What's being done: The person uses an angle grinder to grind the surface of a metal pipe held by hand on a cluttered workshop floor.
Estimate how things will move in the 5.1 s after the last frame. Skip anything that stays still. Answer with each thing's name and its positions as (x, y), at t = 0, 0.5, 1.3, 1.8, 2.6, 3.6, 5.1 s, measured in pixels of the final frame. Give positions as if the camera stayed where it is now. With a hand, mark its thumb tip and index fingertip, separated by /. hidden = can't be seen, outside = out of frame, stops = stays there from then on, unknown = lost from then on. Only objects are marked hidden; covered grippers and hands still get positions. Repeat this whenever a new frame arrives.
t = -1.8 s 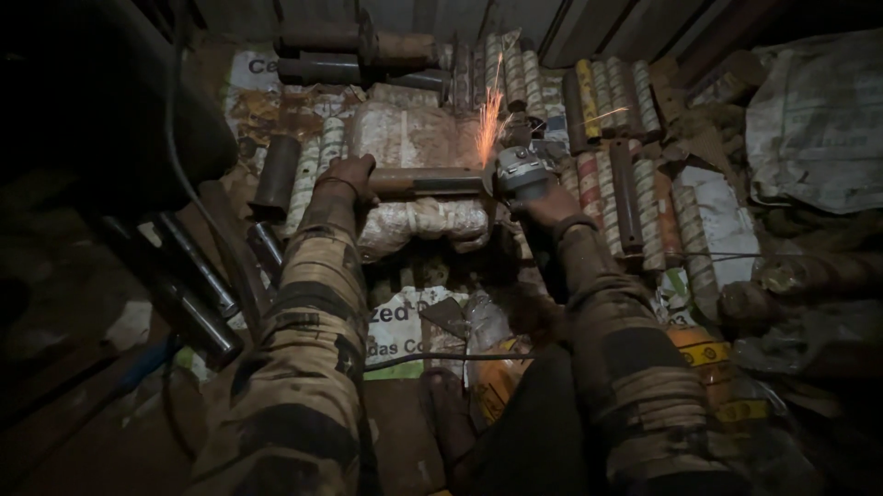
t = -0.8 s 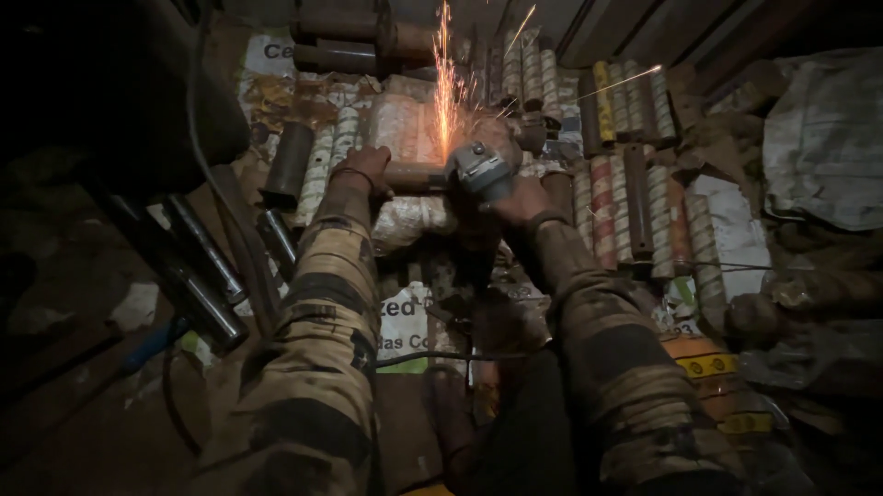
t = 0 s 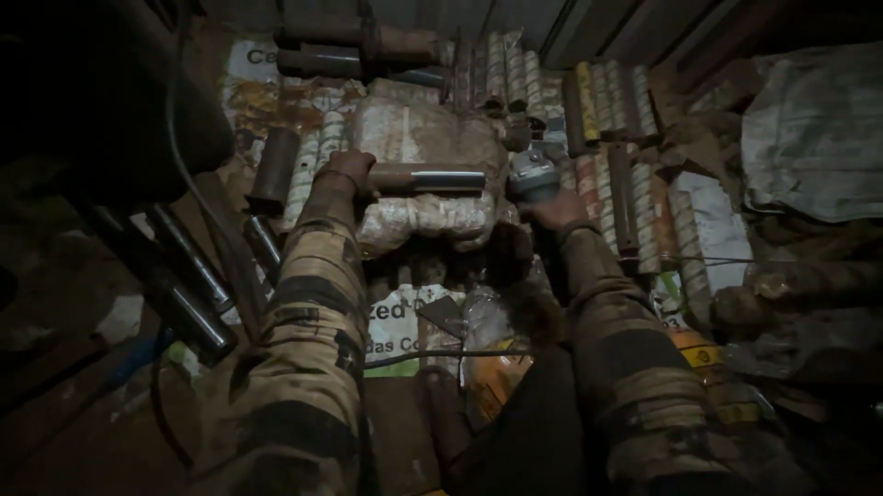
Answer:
grey angle grinder: (537, 185) (527, 185) (531, 179) (532, 183) (532, 174) (482, 167) (474, 209)
rusty metal pipe with polished end: (418, 178) (425, 176) (422, 170) (423, 167) (418, 179) (426, 255) (426, 255)
left hand: (376, 198)/(371, 169) (378, 197)/(371, 171) (375, 192)/(370, 163) (374, 191)/(370, 159) (377, 209)/(365, 177) (496, 230)/(473, 211) (488, 283)/(478, 257)
right hand: (521, 210)/(547, 205) (517, 201)/(531, 195) (519, 203)/(535, 194) (519, 199)/(543, 181) (517, 192)/(536, 191) (468, 178)/(493, 180) (459, 223)/(493, 195)

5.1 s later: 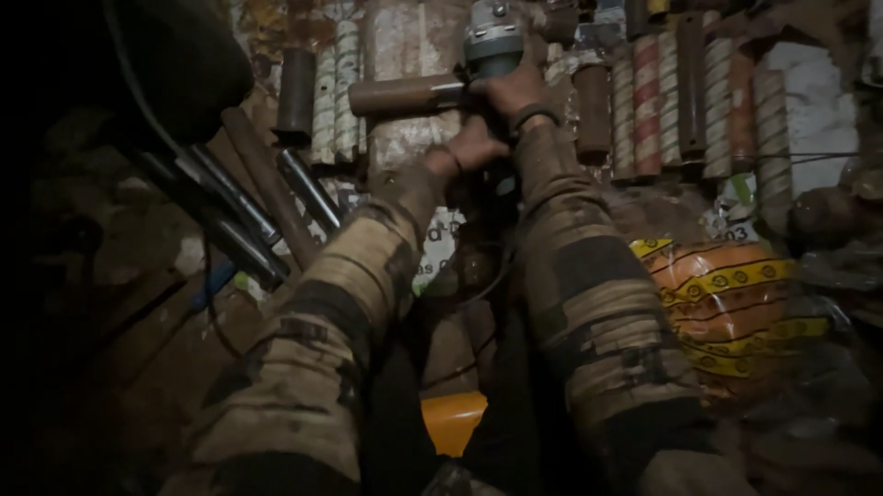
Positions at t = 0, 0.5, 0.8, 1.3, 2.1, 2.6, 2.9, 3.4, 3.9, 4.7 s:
grey angle grinder: (494, 65) (517, 68) (544, 65) (548, 68) (462, 65) (566, 59) (550, 61) (539, 60) (478, 62) (575, 57)
rusty metal pipe with polished end: (418, 94) (410, 75) (415, 69) (417, 68) (394, 74) (406, 67) (411, 68) (406, 68) (396, 68) (409, 65)
left hand: (513, 153)/(503, 127) (378, 109)/(373, 68) (367, 93)/(360, 70) (363, 82)/(361, 68) (365, 86)/(365, 65) (363, 87)/(364, 59) (356, 76)/(361, 62) (355, 76)/(359, 65) (356, 82)/(361, 64) (367, 81)/(371, 57)
right hand: (475, 82)/(515, 45) (504, 85)/(515, 92) (533, 78)/(555, 70) (534, 89)/(551, 93) (450, 92)/(480, 77) (546, 85)/(565, 92) (536, 86)/(546, 96) (526, 80)/(542, 83) (475, 79)/(494, 72) (553, 76)/(573, 87)

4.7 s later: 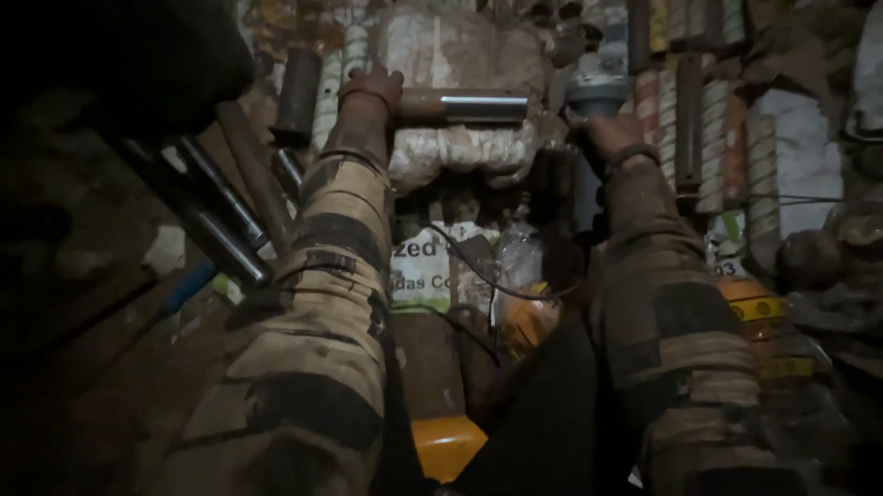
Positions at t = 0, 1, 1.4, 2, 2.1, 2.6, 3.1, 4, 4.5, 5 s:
grey angle grinder: (597, 106) (581, 107) (568, 104) (502, 99) (501, 99) (507, 104) (615, 117) (586, 111) (545, 105) (504, 102)
left hand: (387, 108)/(393, 85) (396, 124)/(401, 85) (397, 125)/(400, 85) (393, 99)/(393, 82) (391, 103)/(392, 82) (389, 102)/(388, 83) (386, 116)/(384, 92) (381, 121)/(382, 95) (380, 112)/(380, 95) (383, 103)/(383, 93)
right hand: (576, 122)/(592, 133) (576, 123)/(589, 129) (564, 127)/(584, 107) (499, 113)/(520, 104) (501, 114)/(513, 112) (507, 118)/(524, 119) (593, 138)/(652, 109) (582, 127)/(590, 136) (542, 129)/(554, 139) (498, 122)/(523, 115)

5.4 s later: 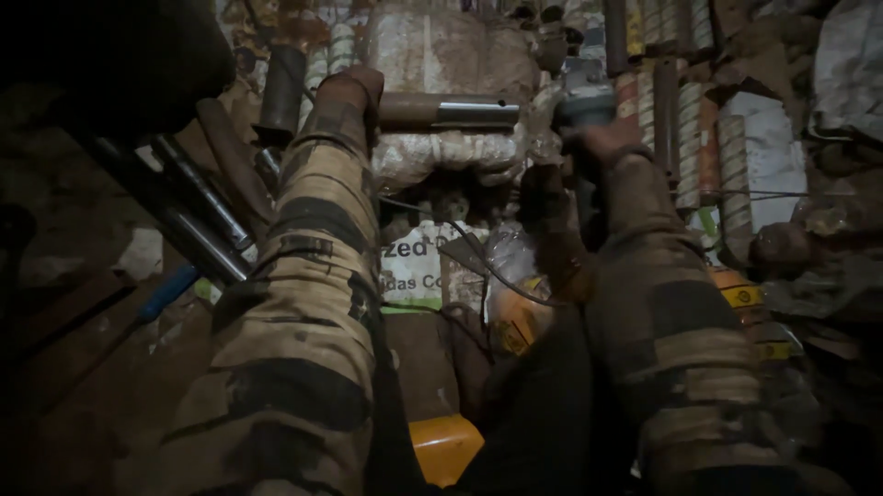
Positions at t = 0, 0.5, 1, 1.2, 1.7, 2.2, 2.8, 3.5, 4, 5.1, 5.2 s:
grey angle grinder: (589, 113) (568, 108) (550, 108) (544, 107) (528, 103) (491, 100) (580, 105) (557, 106) (542, 103) stops
right hand: (564, 130)/(610, 118) (561, 131)/(575, 141) (537, 136)/(576, 94) (537, 137)/(577, 99) (522, 132)/(542, 127) (487, 129)/(512, 117) (557, 135)/(590, 124) (551, 132)/(567, 122) (532, 133)/(572, 92) (531, 126)/(563, 95) (532, 125)/(560, 98)

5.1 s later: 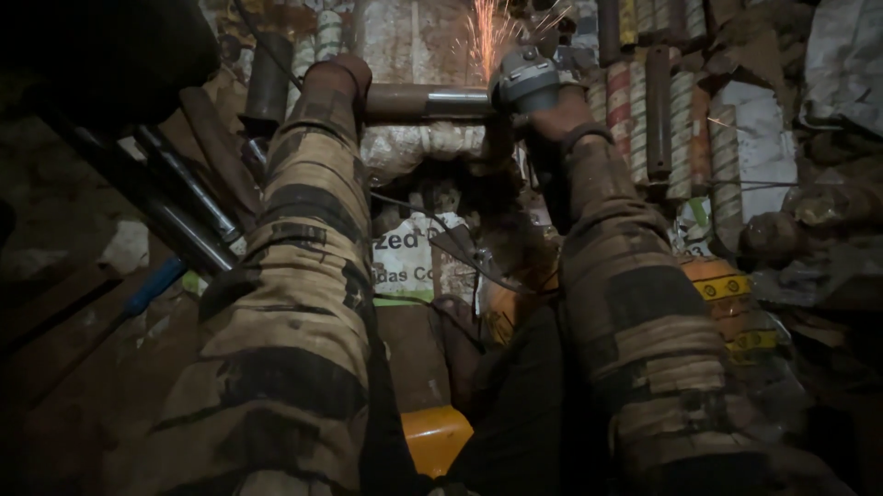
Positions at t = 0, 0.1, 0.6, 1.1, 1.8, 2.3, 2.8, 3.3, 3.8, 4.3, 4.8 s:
grey angle grinder: (531, 95) (535, 96) (536, 98) (538, 91) (559, 95) (562, 103) (547, 102) (561, 107) (524, 102) (481, 98) (572, 97)
right hand: (522, 120)/(554, 89) (523, 119)/(551, 91) (523, 115)/(546, 93) (526, 119)/(560, 88) (541, 121)/(562, 115) (545, 127)/(565, 127) (535, 129)/(551, 120) (547, 131)/(565, 136) (516, 132)/(533, 125) (479, 110)/(496, 105) (552, 125)/(589, 118)

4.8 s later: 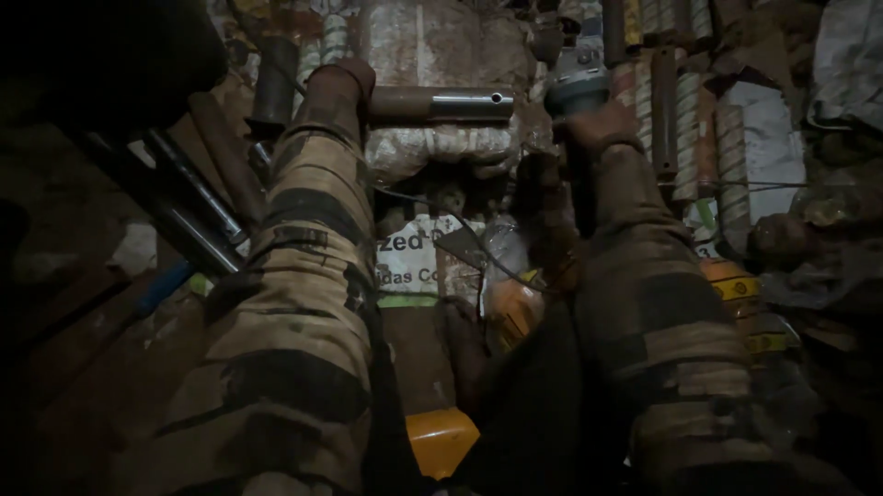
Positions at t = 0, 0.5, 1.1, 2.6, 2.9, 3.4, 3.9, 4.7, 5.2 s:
grey angle grinder: (579, 99) (548, 95) (505, 102) (570, 107) (541, 103) (505, 98) (487, 100) (570, 99) (534, 102)
right hand: (559, 128)/(597, 120) (542, 119)/(572, 101) (505, 122)/(528, 115) (563, 130)/(584, 135) (540, 126)/(556, 119) (505, 115)/(531, 108) (489, 112)/(506, 100) (564, 127)/(592, 90) (530, 120)/(555, 115)

